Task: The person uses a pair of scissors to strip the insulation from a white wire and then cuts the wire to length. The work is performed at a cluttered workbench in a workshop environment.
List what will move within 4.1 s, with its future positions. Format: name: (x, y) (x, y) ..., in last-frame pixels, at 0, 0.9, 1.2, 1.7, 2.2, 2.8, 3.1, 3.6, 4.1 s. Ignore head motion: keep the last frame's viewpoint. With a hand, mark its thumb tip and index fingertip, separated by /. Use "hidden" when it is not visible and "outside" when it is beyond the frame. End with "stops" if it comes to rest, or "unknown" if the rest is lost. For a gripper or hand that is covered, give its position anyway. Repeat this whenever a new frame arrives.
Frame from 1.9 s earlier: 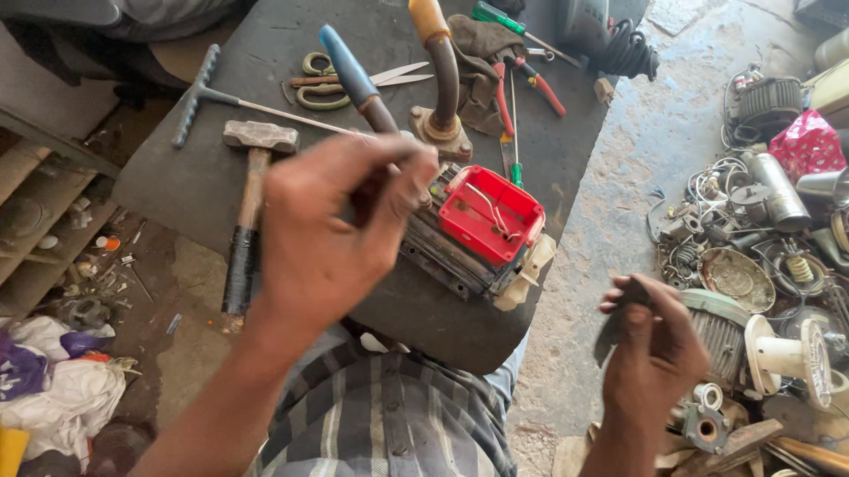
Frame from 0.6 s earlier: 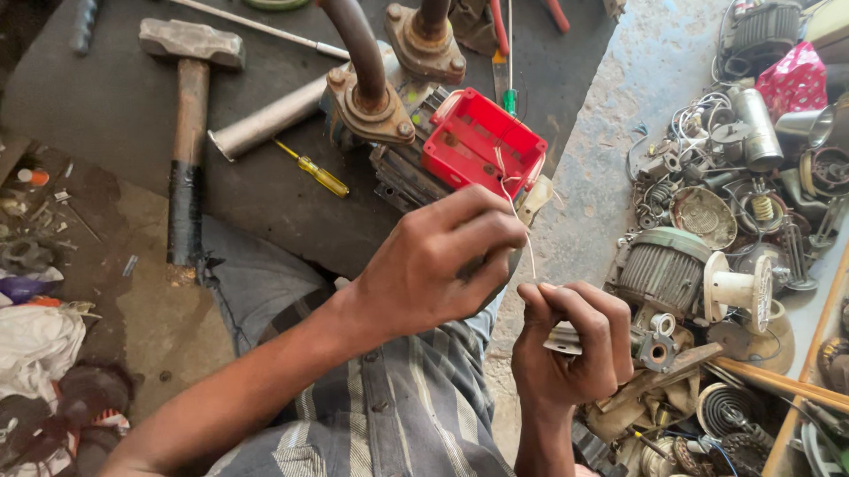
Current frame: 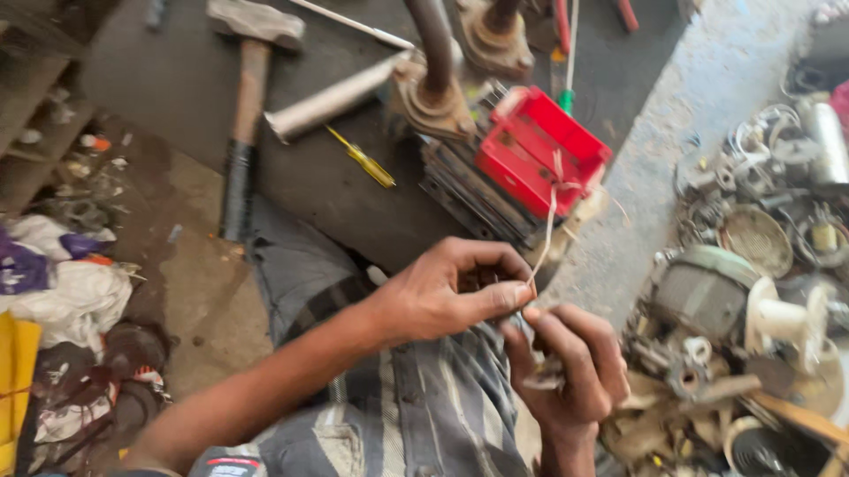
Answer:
green-handled scissors: outside outside outside outside (196, 21) (485, 302) (604, 391) (596, 363) (591, 367)
rusty hacksaw blade: (544, 374) (286, 168) (359, 195) stops
white wire: (549, 235) (543, 201) (543, 201) (543, 201) (543, 201) (543, 201) (543, 201) (564, 226) (566, 230)
left hand: (524, 294)/(529, 294) (493, 269)/(481, 244) (340, 15)/outside outside (122, 86)/(186, 95) (380, 262)/(399, 257) (481, 297)/(471, 287) (535, 252)/(547, 276) (558, 301)/(575, 291)
right hand: (513, 319)/(533, 317) (326, 210)/(274, 168) (384, 255)/(355, 222) (412, 304)/(403, 286) (382, 269)/(375, 237) (428, 343)/(427, 304) (469, 377)/(496, 326) (523, 372)/(555, 339) (533, 402)/(593, 394)

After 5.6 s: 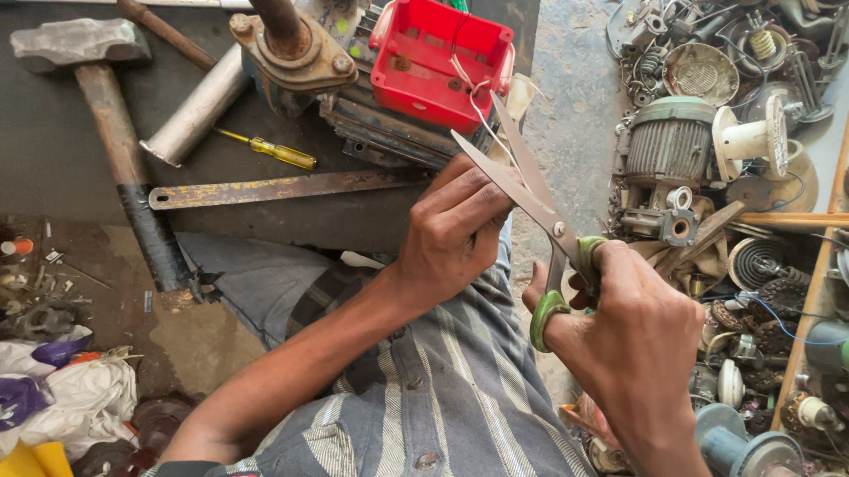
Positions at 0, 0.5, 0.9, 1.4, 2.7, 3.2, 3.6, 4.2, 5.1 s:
green-handled scissors: (558, 229) (556, 233) (559, 230) (560, 234) (548, 233) stops
left hand: (494, 202)/(521, 190) (502, 205)/(518, 197) (517, 207)/(529, 174) (512, 205)/(520, 179) (504, 213)/(508, 178) (507, 211)/(511, 180) (505, 215)/(508, 186) (507, 210)/(512, 182) (507, 205)/(511, 187)
right hand: (533, 277)/(583, 263) (535, 278)/(582, 274) (540, 275)/(582, 265) (542, 280)/(585, 263) (515, 284)/(576, 265) (511, 278)/(573, 276) (508, 297)/(575, 290) (511, 280)/(575, 287) (507, 282)/(578, 289)

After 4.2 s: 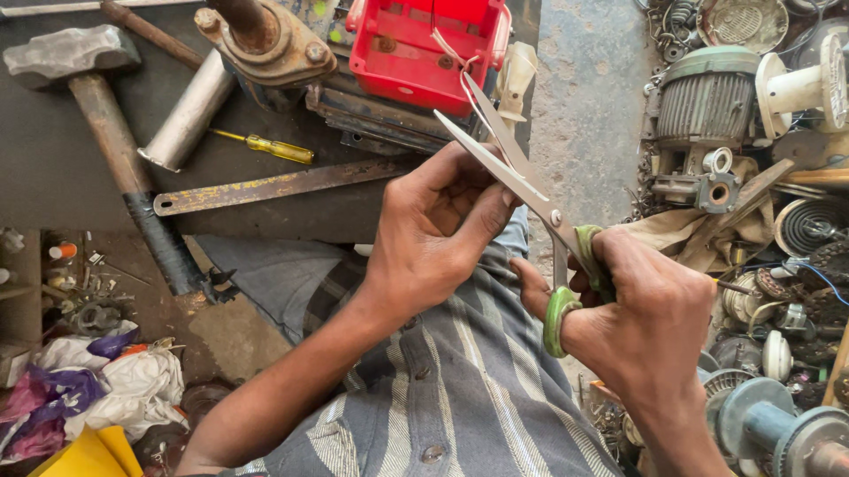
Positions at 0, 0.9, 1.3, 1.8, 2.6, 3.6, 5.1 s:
white wire: (478, 114) (480, 116) (479, 118) (465, 83) (480, 123) stops
left hand: (510, 197)/(514, 166) (508, 192)/(511, 171) (509, 199)/(515, 168) (512, 200)/(511, 178) (500, 198)/(502, 160) (502, 197)/(506, 179) (498, 194)/(497, 176)
right hand: (519, 269)/(589, 274) (516, 271)/(592, 276) (509, 276)/(586, 280) (517, 270)/(589, 275) (499, 278)/(579, 265) stops

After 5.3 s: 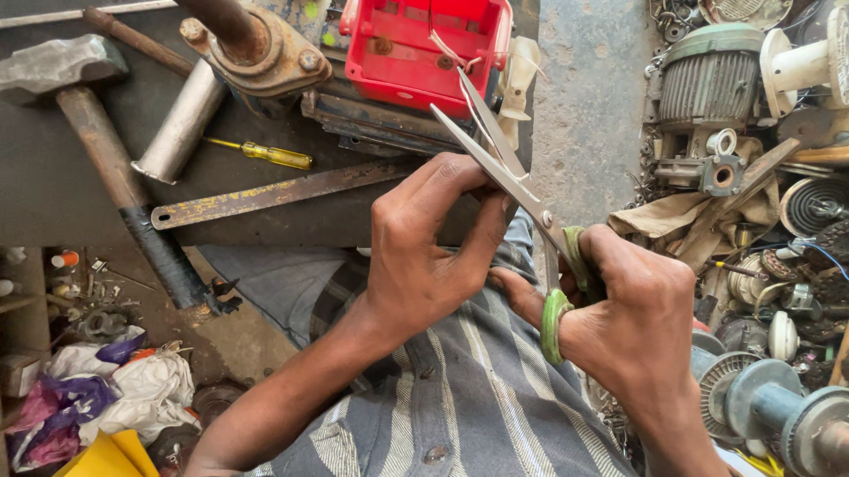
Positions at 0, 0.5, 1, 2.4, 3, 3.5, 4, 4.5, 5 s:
green-handled scissors: (547, 217) (531, 231) (560, 238) (544, 222) (544, 232) (548, 223) (544, 222) (546, 224) (539, 217)
right hand: (503, 283)/(585, 281) (491, 297)/(566, 279) (509, 294)/(583, 284) (504, 282)/(583, 276) (502, 292)/(576, 276) (505, 282)/(585, 271) (502, 286)/(582, 278) (506, 281)/(586, 284) (499, 281)/(579, 271)

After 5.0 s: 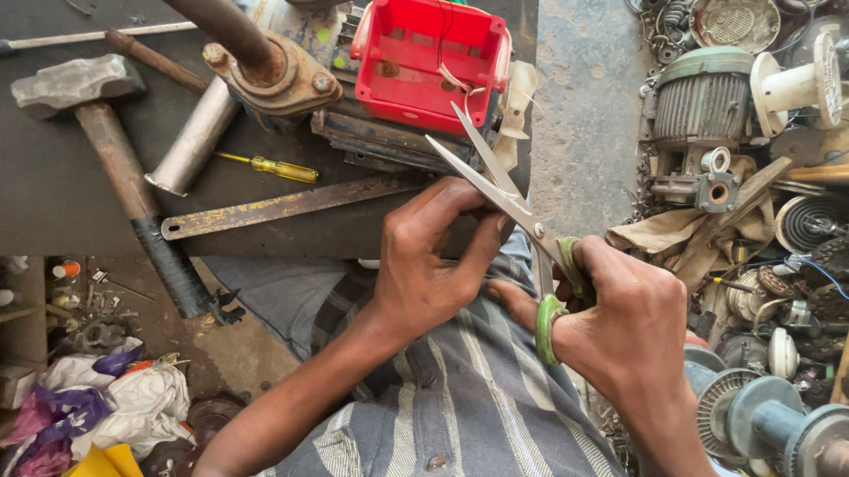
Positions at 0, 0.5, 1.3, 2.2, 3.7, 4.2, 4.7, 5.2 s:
green-handled scissors: (537, 231) (582, 245) (593, 189) (627, 181) (533, 213) (604, 218) (538, 214) (531, 214)
white wire: (475, 133) (481, 150) (472, 143) (476, 139) (477, 135) (481, 138) (481, 136) (476, 132)
right hand: (499, 293)/(576, 283) (523, 293)/(573, 282) (504, 239)/(520, 215) (532, 238)/(550, 209) (515, 255)/(564, 242) (549, 261)/(589, 244) (522, 258)/(568, 241) (513, 255)/(561, 236)

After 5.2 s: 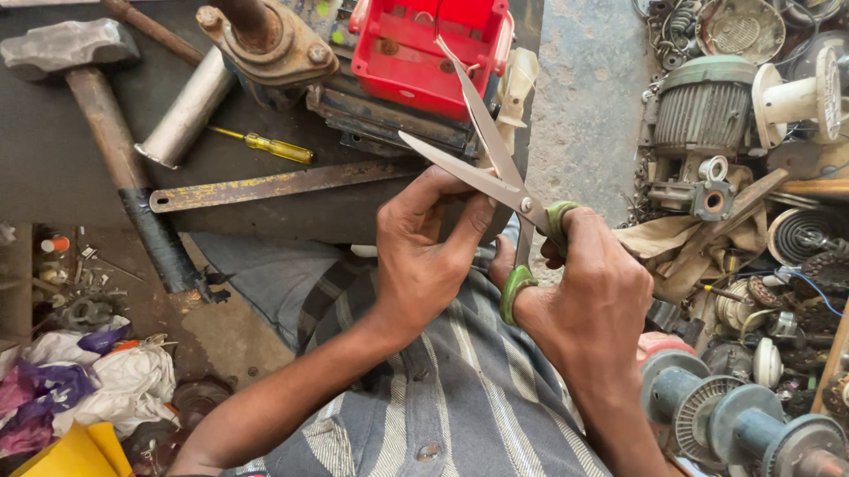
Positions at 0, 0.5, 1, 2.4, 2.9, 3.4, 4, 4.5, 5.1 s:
left hand: (492, 202)/(494, 182) (491, 201)/(488, 185) (484, 201)/(485, 184) (482, 192)/(480, 172) (477, 189)/(478, 171) (481, 195)/(478, 175) (470, 191)/(469, 182) (481, 199)/(479, 178) (483, 198)/(492, 173)
right hand: (505, 246)/(554, 227) (506, 242)/(550, 242) (495, 246)/(547, 229) (496, 243)/(540, 237) (493, 245)/(543, 251) (487, 253)/(541, 241) (483, 242)/(529, 236) (478, 254)/(534, 253) (490, 259)/(549, 243)

